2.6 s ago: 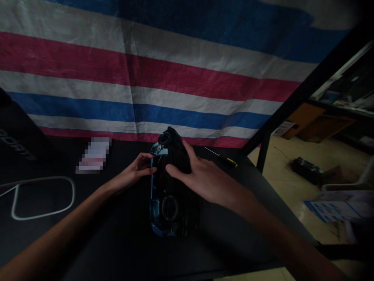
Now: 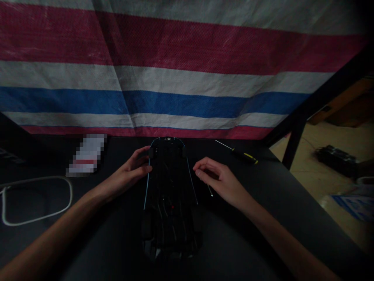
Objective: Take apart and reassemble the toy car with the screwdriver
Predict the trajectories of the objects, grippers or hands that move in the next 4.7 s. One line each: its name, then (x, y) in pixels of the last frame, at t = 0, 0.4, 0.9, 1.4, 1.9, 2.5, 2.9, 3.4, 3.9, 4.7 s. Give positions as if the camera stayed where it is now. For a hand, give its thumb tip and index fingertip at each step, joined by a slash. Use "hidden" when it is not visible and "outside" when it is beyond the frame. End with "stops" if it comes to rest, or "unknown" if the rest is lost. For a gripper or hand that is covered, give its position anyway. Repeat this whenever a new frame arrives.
blue and black toy car: (171, 195) (170, 195) (170, 195) (170, 194) (171, 195) (171, 195) (171, 195) (175, 187) (174, 183) (177, 182)
black-handled screwdriver: (206, 180) (206, 180) (206, 180) (206, 180) (211, 172) (213, 162) (211, 167) (210, 157) (205, 149) (202, 145)
right hand: (196, 173)/(194, 174) (197, 188)/(194, 191) (189, 175)/(187, 176) (194, 170)/(190, 171) (206, 164)/(205, 149) (211, 171)/(227, 152) (210, 178)/(214, 160) (205, 165)/(194, 154) (199, 150)/(189, 151) (194, 144)/(191, 143)

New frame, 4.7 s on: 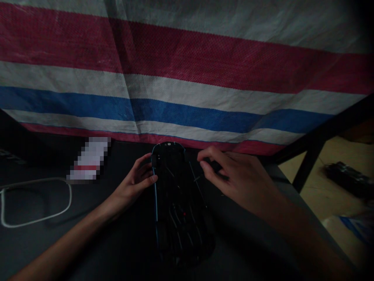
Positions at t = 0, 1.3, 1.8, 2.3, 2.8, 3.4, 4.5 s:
black-handled screwdriver: (213, 168) (215, 170) (214, 170) (214, 169) (215, 171) (222, 166) (235, 196)
right hand: (204, 165)/(199, 162) (203, 166)/(198, 162) (205, 171)/(194, 164) (200, 167)/(198, 166) (202, 166)/(200, 163) (210, 157)/(204, 158) (223, 197)/(220, 194)

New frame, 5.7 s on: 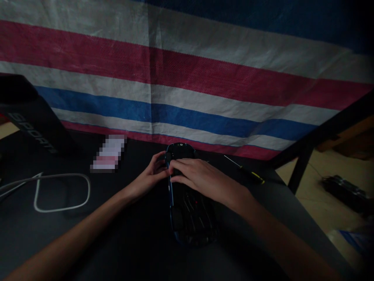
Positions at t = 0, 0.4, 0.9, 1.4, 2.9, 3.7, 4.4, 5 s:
black-handled screwdriver: hidden (189, 153) (188, 160) (187, 163) (187, 171) (185, 172) (186, 169) (189, 170)
right hand: (171, 180)/(172, 179) (177, 154)/(177, 160) (175, 160)/(174, 160) (179, 161)/(174, 160) (171, 170)/(167, 165) (172, 173)/(168, 167) (176, 169)/(169, 164) (175, 169)/(169, 166)

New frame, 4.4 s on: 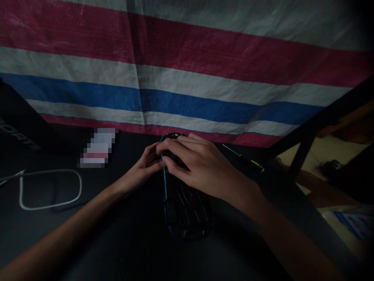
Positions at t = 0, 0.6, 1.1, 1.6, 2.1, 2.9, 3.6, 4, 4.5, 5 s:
blue and black toy car: (184, 189) (184, 189) (184, 189) (184, 189) (185, 188) (180, 181) stops
black-handled screwdriver: (173, 159) (174, 160) (175, 159) (174, 159) (172, 155) (213, 189) stops
left hand: (165, 164)/(162, 144) (165, 163)/(163, 143) (166, 164)/(163, 144) (165, 164)/(162, 144) (165, 163)/(163, 145) (165, 153)/(164, 139) (164, 154)/(165, 141) (165, 156)/(166, 141) stops
right hand: (165, 160)/(157, 155) (163, 161)/(157, 157) (165, 157)/(157, 151) (162, 160)/(157, 155) (162, 153)/(162, 152) (210, 149)/(220, 170) (210, 156)/(204, 157) (209, 158)/(203, 160) stops

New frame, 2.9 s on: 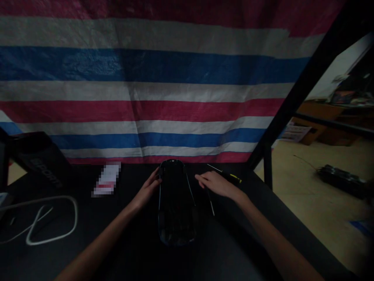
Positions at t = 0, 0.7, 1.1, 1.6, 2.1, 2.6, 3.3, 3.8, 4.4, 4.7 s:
right hand: (195, 171)/(204, 187) (198, 177)/(194, 178) (197, 178)/(194, 181) (198, 178)/(194, 181) (198, 178)/(194, 181) (197, 179)/(193, 183) (197, 180)/(193, 183) stops

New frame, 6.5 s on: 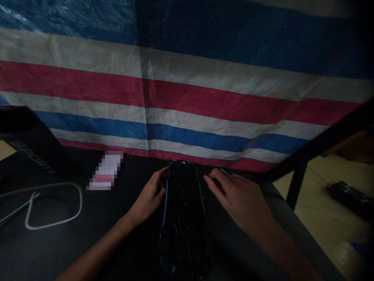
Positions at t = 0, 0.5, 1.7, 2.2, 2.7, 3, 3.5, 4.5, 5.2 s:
black-handled screwdriver: (218, 185) (214, 188) (217, 197) (217, 192) (219, 200) (220, 195) (225, 198) (231, 201) (230, 209)
left hand: (165, 187)/(169, 169) (165, 187)/(169, 170) (166, 188)/(170, 170) (167, 187)/(170, 170) (170, 187)/(172, 171) (168, 185)/(171, 172) (175, 179)/(182, 168) (203, 212)/(205, 200) (204, 215)/(203, 204)
right hand: (206, 181)/(211, 184) (205, 186)/(206, 188) (209, 198)/(201, 190) (209, 192)/(206, 186) (212, 190)/(209, 189) (212, 186)/(210, 182) (209, 183)/(209, 176) (218, 193)/(217, 183) (223, 195)/(218, 190)

